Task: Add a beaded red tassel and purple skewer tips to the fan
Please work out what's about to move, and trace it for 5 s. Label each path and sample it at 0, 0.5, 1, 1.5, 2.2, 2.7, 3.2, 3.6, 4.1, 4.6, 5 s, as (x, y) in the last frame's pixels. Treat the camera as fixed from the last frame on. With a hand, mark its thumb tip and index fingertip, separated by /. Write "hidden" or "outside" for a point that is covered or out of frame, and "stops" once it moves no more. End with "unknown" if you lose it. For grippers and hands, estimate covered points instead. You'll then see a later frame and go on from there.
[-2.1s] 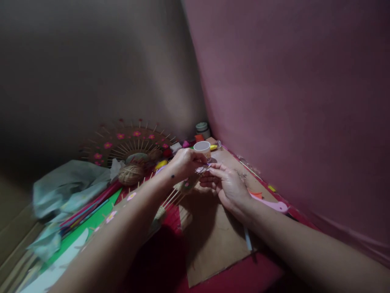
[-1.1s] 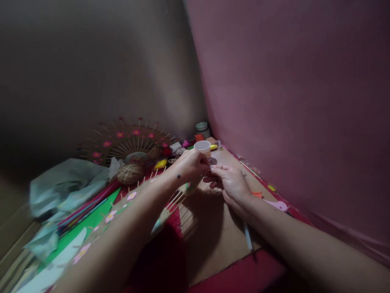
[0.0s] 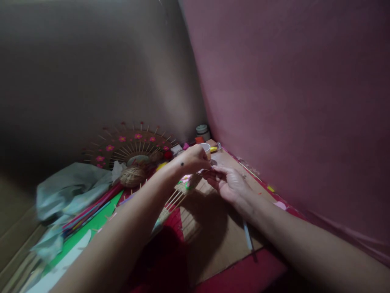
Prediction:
left hand: (209, 167)/(206, 170) (208, 166)/(207, 170) (212, 168)/(211, 173) (211, 165)/(210, 169) (210, 165)/(210, 166) stops

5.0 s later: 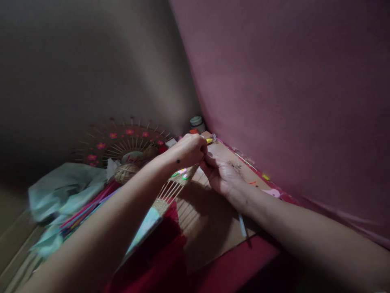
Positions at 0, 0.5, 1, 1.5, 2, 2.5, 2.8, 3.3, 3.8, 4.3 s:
woven twine fan with pink flowers and blue center: (157, 204) (157, 205) (156, 206) (153, 202) (151, 204) (156, 205) (153, 204) (152, 204) (150, 205) (147, 206)
purple pipe cleaner: hidden hidden (133, 88) (207, 155) (160, 143) (142, 147) (134, 137) (153, 128) (206, 155) hidden
left hand: (202, 156)/(205, 157) (201, 157)/(203, 158) (210, 154)/(212, 158) (206, 152)/(203, 155) (203, 151)/(204, 156) (207, 152)/(203, 158) (210, 152)/(210, 157) (204, 152)/(202, 154) (202, 157)/(200, 159) (200, 155)/(200, 157)

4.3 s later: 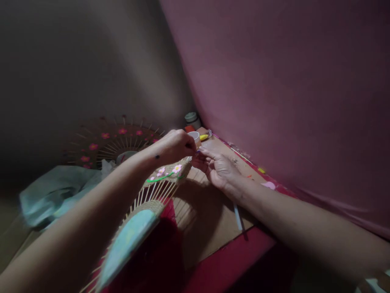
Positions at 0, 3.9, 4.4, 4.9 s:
woven twine fan with pink flowers and blue center: (139, 206) hidden (127, 209) (116, 226)
purple pipe cleaner: hidden hidden (172, 142) (172, 159)

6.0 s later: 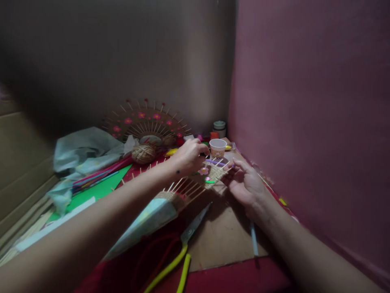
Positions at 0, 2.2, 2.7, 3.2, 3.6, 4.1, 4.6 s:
woven twine fan with pink flowers and blue center: (155, 198) (157, 228) (145, 225) (134, 232) (141, 234) (151, 249) (156, 253)
purple pipe cleaner: (212, 162) (143, 172) (133, 145) (165, 170) (192, 191) (237, 225) (241, 230)
left hand: (203, 157)/(209, 157) (162, 169)/(157, 174) (152, 150)/(147, 154) unknown

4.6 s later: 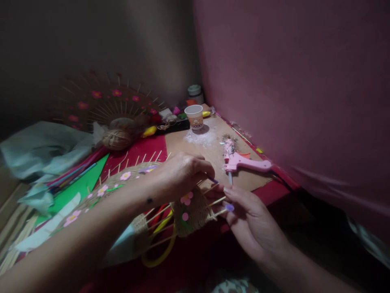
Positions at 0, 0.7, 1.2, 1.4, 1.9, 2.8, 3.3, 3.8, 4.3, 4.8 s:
woven twine fan with pink flowers and blue center: (131, 220) (135, 218) (135, 220) (136, 219) (137, 219) (139, 218) (139, 219) (141, 219) (140, 223) (139, 226)
purple pipe cleaner: (214, 181) (217, 184) (219, 187) (220, 187) (220, 191) (221, 191) (222, 191) (224, 192) (223, 191) hidden
left hand: (206, 175)/(213, 184) (214, 181)/(214, 187) (213, 186)/(214, 192) (215, 185)/(213, 192) (216, 185)/(214, 194) (219, 190)/(213, 195) (219, 191)/(215, 193) (222, 190)/(217, 192) (220, 191)/(216, 192) (219, 193)/(214, 195)

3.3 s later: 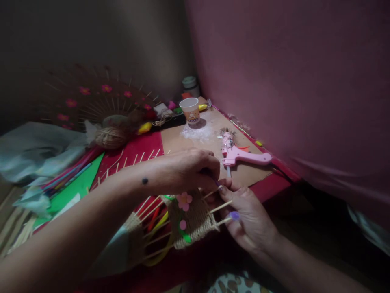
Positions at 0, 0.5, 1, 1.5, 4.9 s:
woven twine fan with pink flowers and blue center: (131, 221) (132, 222) (131, 225) (132, 228) (120, 238)
purple pipe cleaner: (220, 187) (221, 188) (220, 187) hidden (175, 134)
left hand: (216, 187)/(213, 190) (219, 186)/(215, 189) (218, 187)/(213, 189) (217, 189)/(212, 192) (223, 181)/(219, 190)
right hand: (217, 187)/(220, 185) (221, 189)/(223, 188) (219, 186)/(222, 190) (219, 185)/(219, 185) (205, 184)/(208, 199)

